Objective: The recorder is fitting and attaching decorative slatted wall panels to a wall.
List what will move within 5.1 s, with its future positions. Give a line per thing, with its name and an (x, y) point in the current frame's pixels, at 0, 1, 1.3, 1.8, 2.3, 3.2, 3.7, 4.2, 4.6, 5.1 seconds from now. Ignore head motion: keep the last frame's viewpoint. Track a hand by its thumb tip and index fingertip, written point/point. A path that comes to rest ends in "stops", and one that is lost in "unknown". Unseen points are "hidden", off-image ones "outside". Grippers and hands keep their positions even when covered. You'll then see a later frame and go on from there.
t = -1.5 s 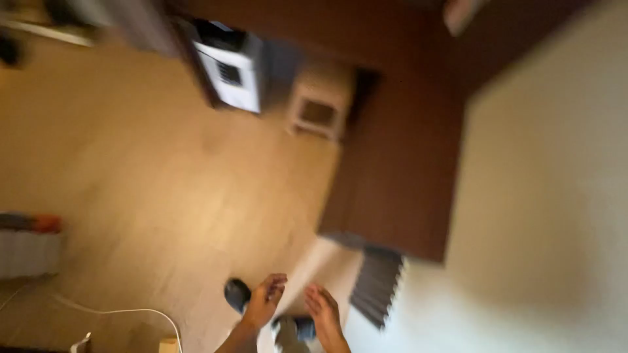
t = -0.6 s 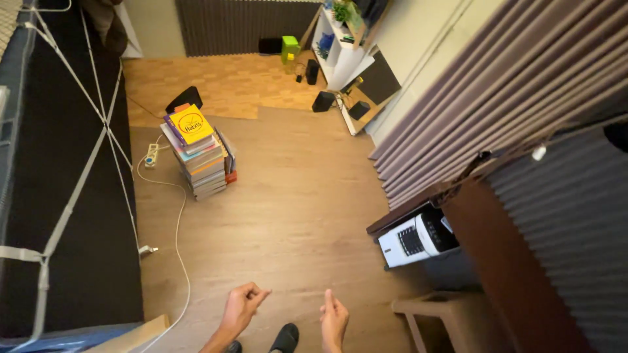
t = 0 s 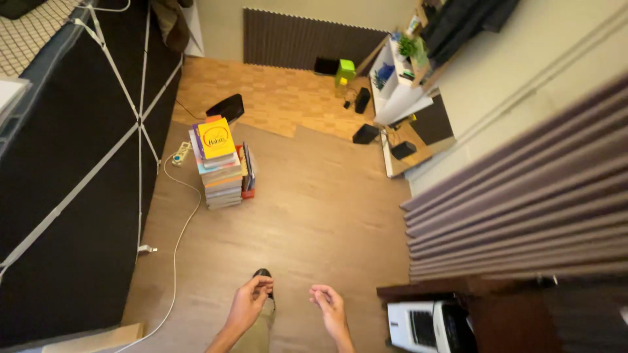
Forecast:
left hand: (268, 289)/(271, 281) (316, 107)/(314, 104) (317, 80)/(315, 79) (310, 20)/(308, 20) outside outside (266, 3)/outside (263, 10)/(245, 3) (262, 9)/(246, 3) (264, 4)/outside
right hand: (318, 292)/(314, 288) (348, 120)/(343, 123) (345, 86)/(341, 89) (340, 41)/(336, 45) (329, 11)/(327, 14) outside (272, 2)/(267, 0) (269, 9)/(261, 3) stops

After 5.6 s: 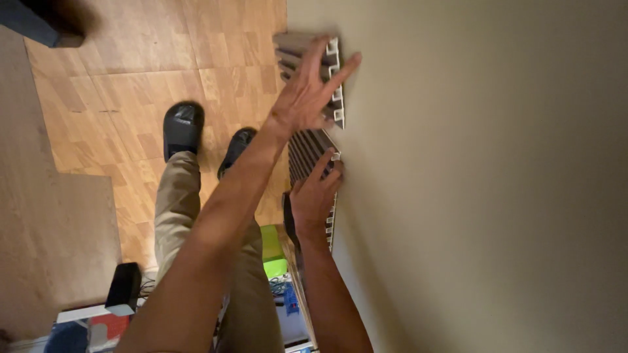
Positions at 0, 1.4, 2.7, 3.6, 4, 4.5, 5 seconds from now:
dark slatted wall panel: (312, 74) (103, 307) outside outside hidden hidden hidden
left hand: (343, 123)/(356, 54) outside outside unknown
right hand: (302, 180)/(334, 151) outside outside unknown

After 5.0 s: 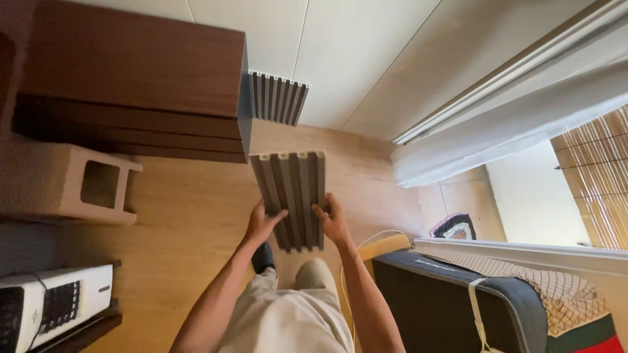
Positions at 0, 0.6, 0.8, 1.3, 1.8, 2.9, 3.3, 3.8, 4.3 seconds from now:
dark slatted wall panel: (292, 201) (337, 129) (343, 110) (325, 93) (327, 84) (320, 94) (319, 91) (322, 99) (319, 93)
left hand: (287, 213)/(281, 198) (316, 140)/(308, 132) (322, 126)/(313, 120) (318, 107)/(309, 100) (313, 94)/(305, 94) (318, 100)/(307, 97) (309, 87)/(305, 87) stops
right hand: (313, 209)/(315, 204) (359, 124)/(358, 118) (371, 97)/(367, 88) (341, 62)/(334, 61) (357, 58)/(350, 62) (325, 90)/(326, 87) (323, 90)/(326, 86) (328, 96)/(332, 94) (324, 93)/(327, 90)

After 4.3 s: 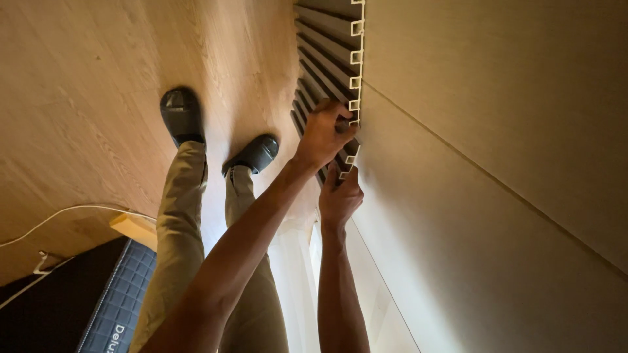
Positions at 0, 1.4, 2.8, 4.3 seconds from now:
dark slatted wall panel: (332, 154) (332, 138) (336, 143) (332, 143)
left hand: (356, 126)/(348, 114) (349, 141)/(340, 109) (361, 148)/(343, 105) (344, 136)/(346, 111)
right hand: (333, 164)/(341, 169) (336, 166)/(358, 159) (335, 163)/(337, 150) (327, 163)/(333, 153)

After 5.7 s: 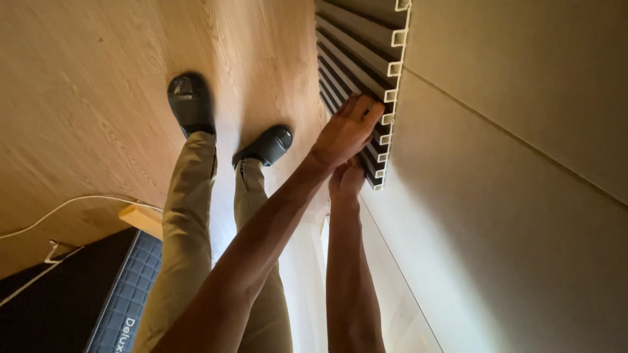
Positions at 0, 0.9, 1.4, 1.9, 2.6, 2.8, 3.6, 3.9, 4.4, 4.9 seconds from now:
left hand: (368, 131)/(377, 112) (346, 137)/(346, 102) (123, 279)/(121, 288) outside unknown
right hand: (358, 157)/(354, 146) (339, 165)/(333, 156) (214, 239)/(213, 214) unknown

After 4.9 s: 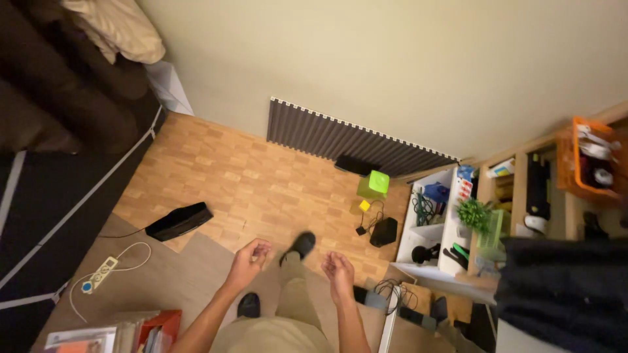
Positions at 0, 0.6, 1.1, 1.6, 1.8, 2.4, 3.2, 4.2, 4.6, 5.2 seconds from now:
dark slatted wall panel: (279, 122) (279, 122) (279, 122) (279, 122) (291, 122) (283, 119) (290, 131) (274, 265) (249, 318) outside
left hand: (265, 252)/(269, 247) (302, 152)/(303, 147) (297, 112)/(293, 110) (301, 111)/(277, 101) (298, 106)/(271, 94) (292, 100)/(265, 88) (296, 101)/(262, 95) (295, 247)/(276, 297) (256, 299)/outside outside
right hand: (334, 255)/(330, 254) (331, 143)/(327, 145) (318, 117)/(317, 118) (304, 112)/(300, 105) (303, 112)/(296, 104) (305, 111)/(298, 101) (294, 96)/(288, 99) (293, 257)/(281, 267) (250, 331)/(242, 332) outside

